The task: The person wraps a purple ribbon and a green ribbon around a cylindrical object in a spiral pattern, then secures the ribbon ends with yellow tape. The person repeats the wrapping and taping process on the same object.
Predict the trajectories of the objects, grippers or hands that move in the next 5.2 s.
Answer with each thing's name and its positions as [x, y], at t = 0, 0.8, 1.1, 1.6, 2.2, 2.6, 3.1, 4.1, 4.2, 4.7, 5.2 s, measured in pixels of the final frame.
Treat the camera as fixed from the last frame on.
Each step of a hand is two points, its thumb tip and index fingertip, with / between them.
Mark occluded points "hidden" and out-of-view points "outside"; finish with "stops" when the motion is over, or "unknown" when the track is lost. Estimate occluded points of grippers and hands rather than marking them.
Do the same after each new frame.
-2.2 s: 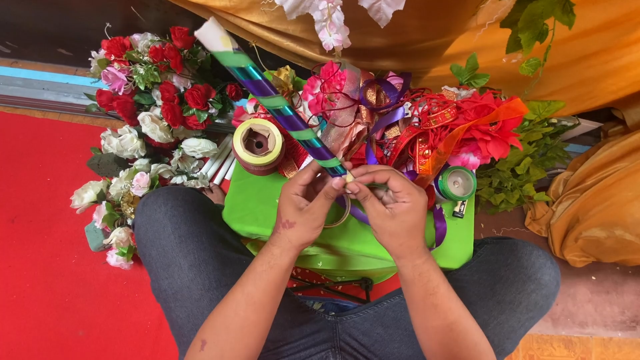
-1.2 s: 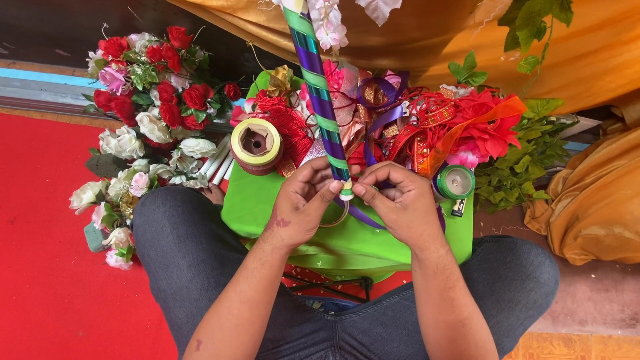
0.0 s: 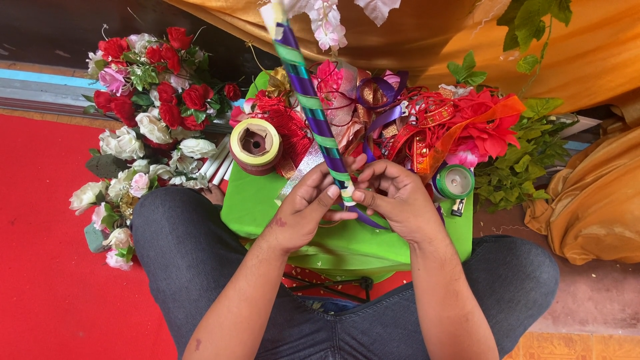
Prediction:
ribbon-wrapped tube: [312, 108] [310, 108] [301, 113] [281, 121] [259, 123] [242, 142] [249, 152] [257, 157] [270, 156] [311, 208] [318, 229]
left hand: [338, 186]/[349, 157] [338, 186]/[330, 163] [339, 183]/[330, 162] [342, 182]/[327, 161] [329, 172]/[309, 157] [333, 176]/[307, 161] [342, 187]/[324, 161] [344, 187]/[327, 164] [354, 188]/[337, 158] [368, 217]/[363, 176] [365, 211]/[367, 208]
right hand: [352, 194]/[360, 180] [362, 193]/[368, 195] [357, 206]/[367, 208] [367, 189]/[375, 193] [376, 177]/[372, 178] [343, 184]/[344, 184] [356, 178]/[356, 185] [360, 176]/[359, 181] [371, 172]/[369, 176] [373, 203]/[380, 204] [373, 204]/[374, 205]

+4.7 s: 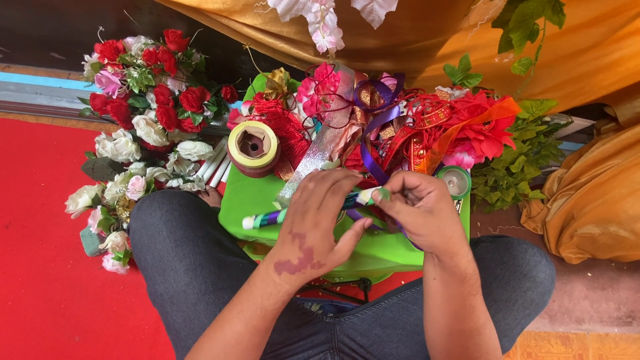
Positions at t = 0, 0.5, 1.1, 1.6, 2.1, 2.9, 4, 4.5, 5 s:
ribbon-wrapped tube: [310, 209] [317, 229] [330, 236] [310, 214] [296, 200] [304, 201] [300, 218] [302, 220] [308, 203]
yellow masking tape roll: [325, 206] [325, 206] [325, 206] [325, 206] [325, 206] [342, 170] [323, 218] [325, 219] [317, 171]
left hand: [368, 217]/[363, 176] [364, 211]/[366, 208] [346, 188]/[353, 206] [313, 165]/[335, 178] [291, 153]/[315, 163] [297, 170]/[325, 179] [308, 176]/[326, 203] [311, 180]/[328, 208] [301, 202]/[327, 180]
right hand: [372, 203]/[379, 205] [372, 204]/[373, 206] [361, 192]/[362, 177] [393, 182]/[392, 173] [335, 228]/[328, 217] [365, 183]/[365, 179] [333, 224]/[343, 216] [332, 227]/[348, 217] [348, 195]/[347, 187]

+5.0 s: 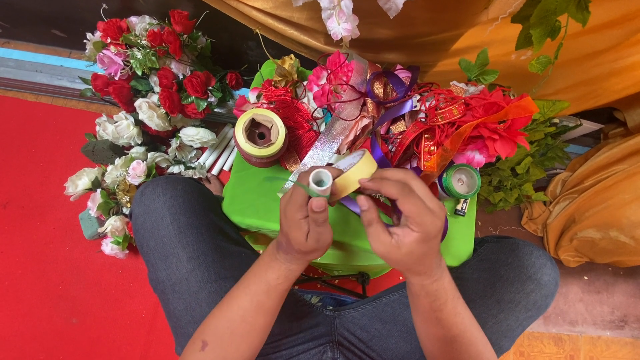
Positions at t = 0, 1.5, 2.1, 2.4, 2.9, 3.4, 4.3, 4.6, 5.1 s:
ribbon-wrapped tube: [318, 200] [326, 218] stops
yellow masking tape roll: [351, 174] [334, 166] [340, 170] [341, 170] [344, 170] [342, 170] [342, 173] [347, 178] [342, 175]
left hand: [312, 199]/[338, 177] [306, 164]/[344, 181] [317, 168]/[350, 184] [317, 169]/[347, 187] [323, 172]/[349, 192] [318, 169]/[347, 187] [333, 169]/[358, 189] [326, 170]/[356, 190] [321, 170]/[349, 188]

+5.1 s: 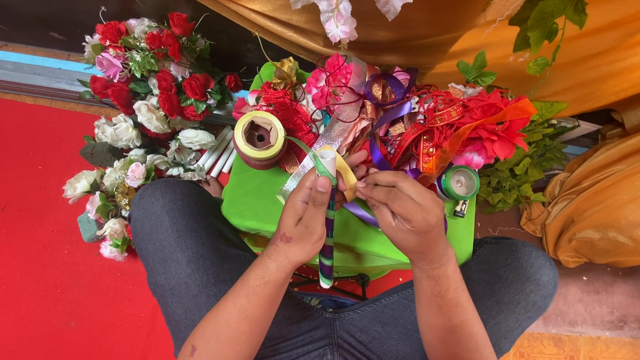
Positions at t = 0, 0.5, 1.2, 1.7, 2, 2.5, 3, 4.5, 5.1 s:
yellow masking tape roll: [341, 175] [344, 177] [337, 172] [335, 168] [333, 168] [340, 177] [344, 184] stops
left hand: [320, 170]/[349, 188] [327, 172]/[352, 189] [337, 175]/[360, 192] [332, 186]/[354, 196] [332, 181]/[357, 192] [319, 166]/[349, 182] [317, 160]/[346, 177] [324, 175]/[346, 188] [334, 173]/[354, 189]
right hand: [357, 188]/[357, 191] [362, 191]/[361, 188] [362, 183]/[362, 189] [364, 183]/[362, 186] [365, 181]/[362, 184] [356, 186]/[356, 188] [362, 189]/[361, 194] [365, 184]/[366, 188] [376, 183]/[375, 184]

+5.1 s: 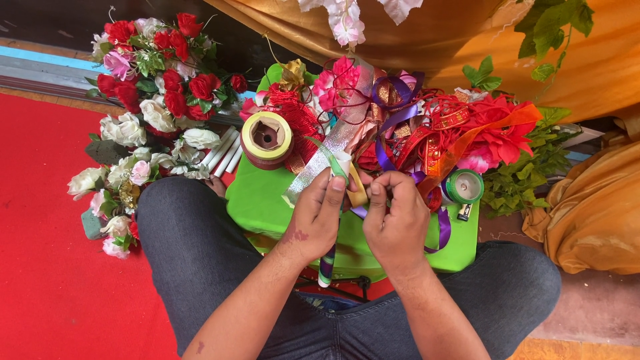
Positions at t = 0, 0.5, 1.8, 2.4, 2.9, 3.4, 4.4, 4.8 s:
ribbon-wrapped tube: [332, 221] [325, 215] [317, 223] [317, 224] [329, 217] [336, 203] stops
yellow masking tape roll: [354, 185] [348, 179] [356, 201] stops
left hand: [339, 173]/[358, 190] [321, 163]/[345, 182] [370, 205]/[370, 195] [369, 214]/[369, 194] [363, 195]/[369, 202] [351, 185]/[360, 189] stops
right hand: [380, 184]/[379, 185] [357, 199]/[383, 173] [376, 194]/[403, 158] [376, 190]/[408, 157] [400, 172]/[407, 161] [376, 184]/[374, 182] [365, 178]/[365, 177] [365, 177]/[367, 178]

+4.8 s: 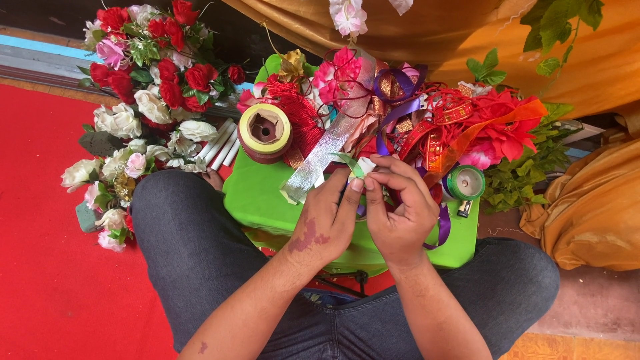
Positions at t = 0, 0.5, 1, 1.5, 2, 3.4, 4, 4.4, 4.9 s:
ribbon-wrapped tube: [338, 198] [338, 198] [337, 203] [339, 203] [340, 202] [307, 214] [294, 151] [271, 137] [270, 97]
left hand: [354, 181]/[363, 185] [355, 181]/[364, 182] [361, 186]/[358, 190] [363, 186]/[362, 189] [361, 187]/[361, 195] [370, 204]/[370, 186] [370, 228]/[377, 225] [362, 186]/[354, 164] [346, 176]/[340, 152]
right hand: [369, 174]/[371, 176] [367, 174]/[376, 172] [373, 182]/[375, 173] [374, 176]/[375, 178] [375, 176]/[373, 179] [374, 202]/[371, 184] [393, 173]/[402, 154] [374, 179]/[380, 163] [364, 175]/[362, 168]

